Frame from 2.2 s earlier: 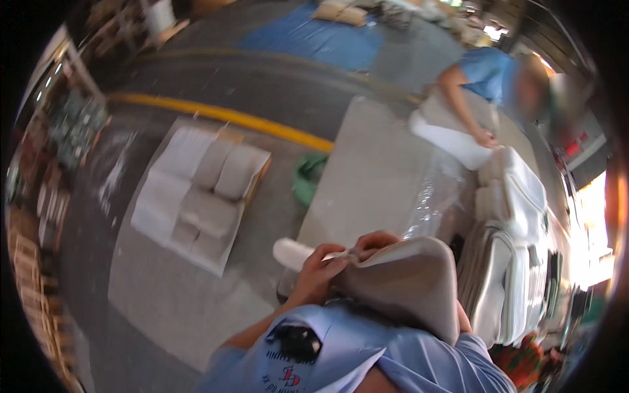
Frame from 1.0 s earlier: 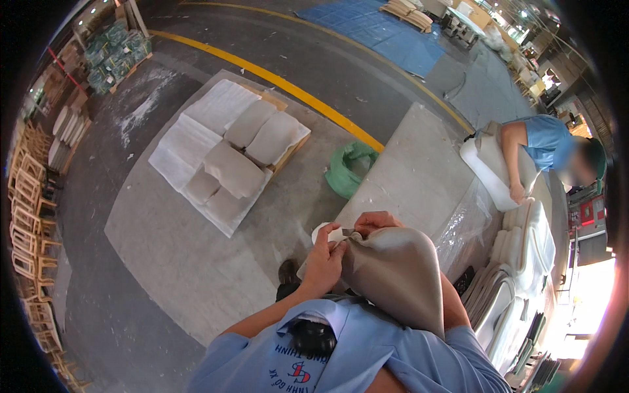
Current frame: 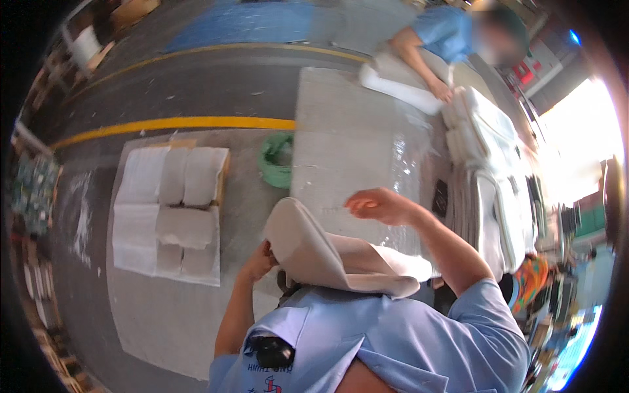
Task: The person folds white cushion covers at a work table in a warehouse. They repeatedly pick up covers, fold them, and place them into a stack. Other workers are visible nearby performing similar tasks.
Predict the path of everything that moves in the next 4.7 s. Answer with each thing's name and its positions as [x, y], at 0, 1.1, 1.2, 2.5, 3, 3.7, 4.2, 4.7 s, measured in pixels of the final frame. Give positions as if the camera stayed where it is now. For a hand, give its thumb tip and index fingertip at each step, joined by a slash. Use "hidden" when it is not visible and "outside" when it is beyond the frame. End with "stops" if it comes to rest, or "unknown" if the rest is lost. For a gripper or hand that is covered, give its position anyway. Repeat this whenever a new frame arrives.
beige cushion cover with white padding: [329, 257] [346, 245] [346, 249] [330, 263] [367, 272] [368, 295] [382, 280] [368, 276]
left hand: [285, 256]/[281, 234] [289, 250]/[289, 233] [288, 250]/[288, 232] [281, 243]/[293, 230] [329, 189]/[330, 193] [377, 279]/[386, 295] [402, 261]/[402, 263] [390, 272]/[397, 280]
right hand: [354, 215]/[345, 204] [431, 234]/[435, 232] [432, 237]/[437, 234] [407, 315]/[411, 311] [398, 325]/[404, 326] [367, 345]/[373, 346] [380, 331]/[385, 328] [409, 317]/[421, 303]

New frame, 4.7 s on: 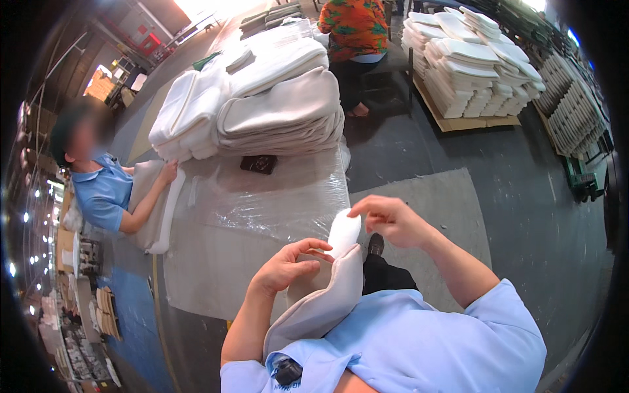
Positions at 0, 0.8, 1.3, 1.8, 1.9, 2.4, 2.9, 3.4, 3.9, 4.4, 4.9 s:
beige cushion cover with white padding: [322, 295] [330, 287] [326, 284] [311, 291] [311, 291] [307, 297] [298, 297] [300, 294] [303, 286] [305, 282] [309, 276]
left hand: [318, 265]/[329, 249] [302, 316]/[303, 319] [318, 216]/[325, 217] [338, 250]/[341, 237] [340, 244]/[345, 234] [348, 253]/[348, 230] [322, 246]/[323, 235] [330, 243]/[328, 245] [337, 234]/[334, 241] [340, 237]/[334, 241] [345, 227]/[347, 221]
right hand: [368, 231]/[350, 222] [357, 252]/[353, 244] [359, 248]/[353, 241] [353, 248]/[347, 242] [353, 248]/[347, 241] [343, 252]/[332, 254] [338, 256]/[343, 254] [338, 249]/[342, 244] [340, 245]/[335, 253] [347, 238]/[344, 251] [351, 233]/[347, 229]

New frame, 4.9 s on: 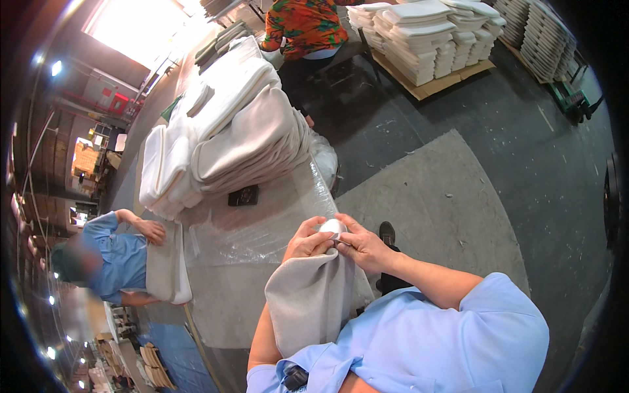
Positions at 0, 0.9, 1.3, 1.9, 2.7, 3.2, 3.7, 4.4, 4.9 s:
beige cushion cover with white padding: [310, 298] [316, 276] [325, 279] [351, 292] [352, 296] [326, 307] [290, 306] [319, 299] [329, 314]
left hand: [332, 242]/[333, 235] [341, 229]/[340, 230] [341, 233]/[337, 239] [328, 272]/[329, 278] [315, 296]/[317, 304] [299, 322]/[304, 325] [328, 328]/[322, 324] [291, 276]/[300, 272] [326, 295]/[333, 296]
right hand: [339, 247]/[335, 243] [347, 225]/[346, 234] [345, 230]/[340, 241] [359, 233]/[353, 235] [357, 229]/[353, 223] [340, 304]/[297, 304] [305, 291]/[289, 278] [335, 339]/[327, 317] [339, 351]/[337, 340]

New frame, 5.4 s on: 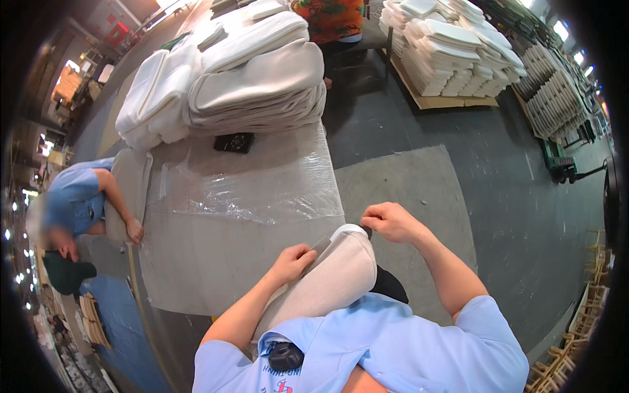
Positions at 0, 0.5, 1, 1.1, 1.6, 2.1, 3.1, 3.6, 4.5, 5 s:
beige cushion cover with white padding: [324, 281] [333, 288] [335, 291] [335, 292] [345, 297] stops
left hand: [315, 253]/[314, 258] [339, 244]/[326, 244] [344, 259]/[340, 257] [345, 260]/[339, 256] [345, 270]/[341, 271] [344, 273]/[340, 272] [343, 272]/[340, 272] [342, 272]/[339, 273] [344, 271]/[340, 271] [343, 266]/[339, 266]
right hand: [365, 226]/[363, 226] [360, 247]/[359, 247] [365, 252]/[365, 253] [366, 253]/[365, 255] [360, 249]/[354, 256] [358, 237]/[345, 245] [361, 244]/[353, 255] [360, 254]/[360, 250] [353, 250]/[344, 242] [348, 255]/[337, 246]

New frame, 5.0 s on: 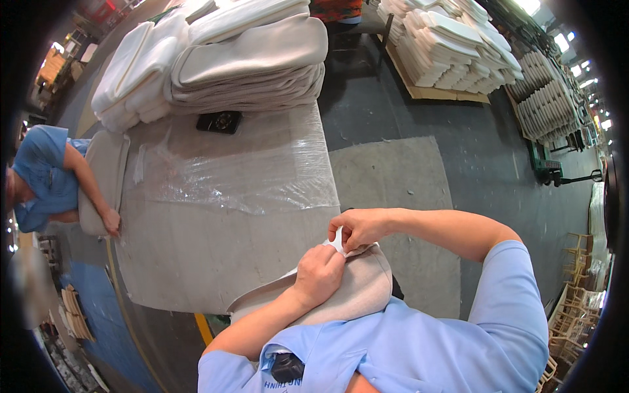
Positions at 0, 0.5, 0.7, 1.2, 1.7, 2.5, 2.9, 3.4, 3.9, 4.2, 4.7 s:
beige cushion cover with white padding: [344, 293] [316, 277] [303, 273] [303, 265] [345, 265] [353, 275] [327, 267] [325, 268] [347, 266] [353, 269] [351, 279]
left hand: [341, 262]/[337, 262] [320, 243]/[321, 248] [314, 242]/[318, 242] [309, 237]/[313, 237] [341, 228]/[334, 233] [352, 227]/[345, 230] [343, 215]/[338, 220] [345, 216]/[337, 221] [342, 227]/[346, 223] [347, 232]/[355, 225] [353, 238]/[358, 233]
right hand: [346, 250]/[333, 239] [340, 219]/[331, 204] [333, 217]/[323, 211] [343, 240]/[341, 237] [376, 220]/[360, 221] [365, 239]/[346, 250] [358, 232]/[339, 241] [355, 229]/[342, 231] [378, 213]/[375, 215] [370, 218]/[370, 221] [373, 230]/[374, 232]

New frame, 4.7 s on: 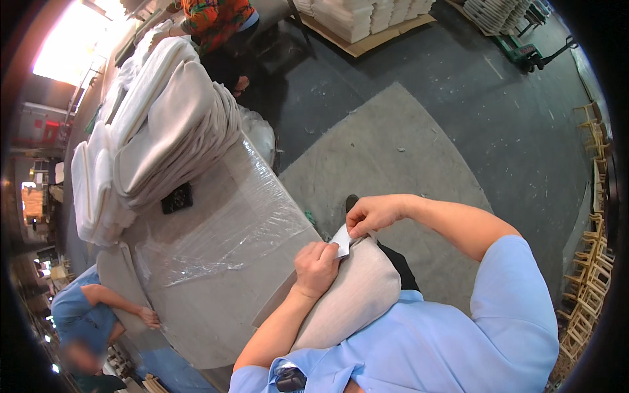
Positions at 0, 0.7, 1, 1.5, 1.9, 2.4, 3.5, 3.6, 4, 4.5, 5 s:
beige cushion cover with white padding: [348, 295] [350, 295] [356, 293] [350, 296] [359, 300] [351, 295] [341, 287] [342, 286] [351, 282] [365, 283] [362, 277]
left hand: [335, 253]/[336, 248] [344, 243]/[337, 248] [345, 238]/[337, 241] [344, 237]/[336, 238] [345, 242]/[339, 245] [351, 240]/[356, 232] [316, 250]/[323, 251] [318, 249]/[324, 246] [345, 243]/[349, 240] [380, 253]/[380, 265] [376, 239]/[379, 251]
right hand: [351, 236]/[355, 236] [346, 232]/[352, 238] [348, 233]/[353, 238] [347, 235]/[347, 240] [348, 249]/[348, 254] [355, 233]/[347, 241] [371, 226]/[341, 230] [367, 227]/[341, 233] [369, 226]/[345, 236] [359, 224]/[340, 231] [364, 224]/[349, 229]

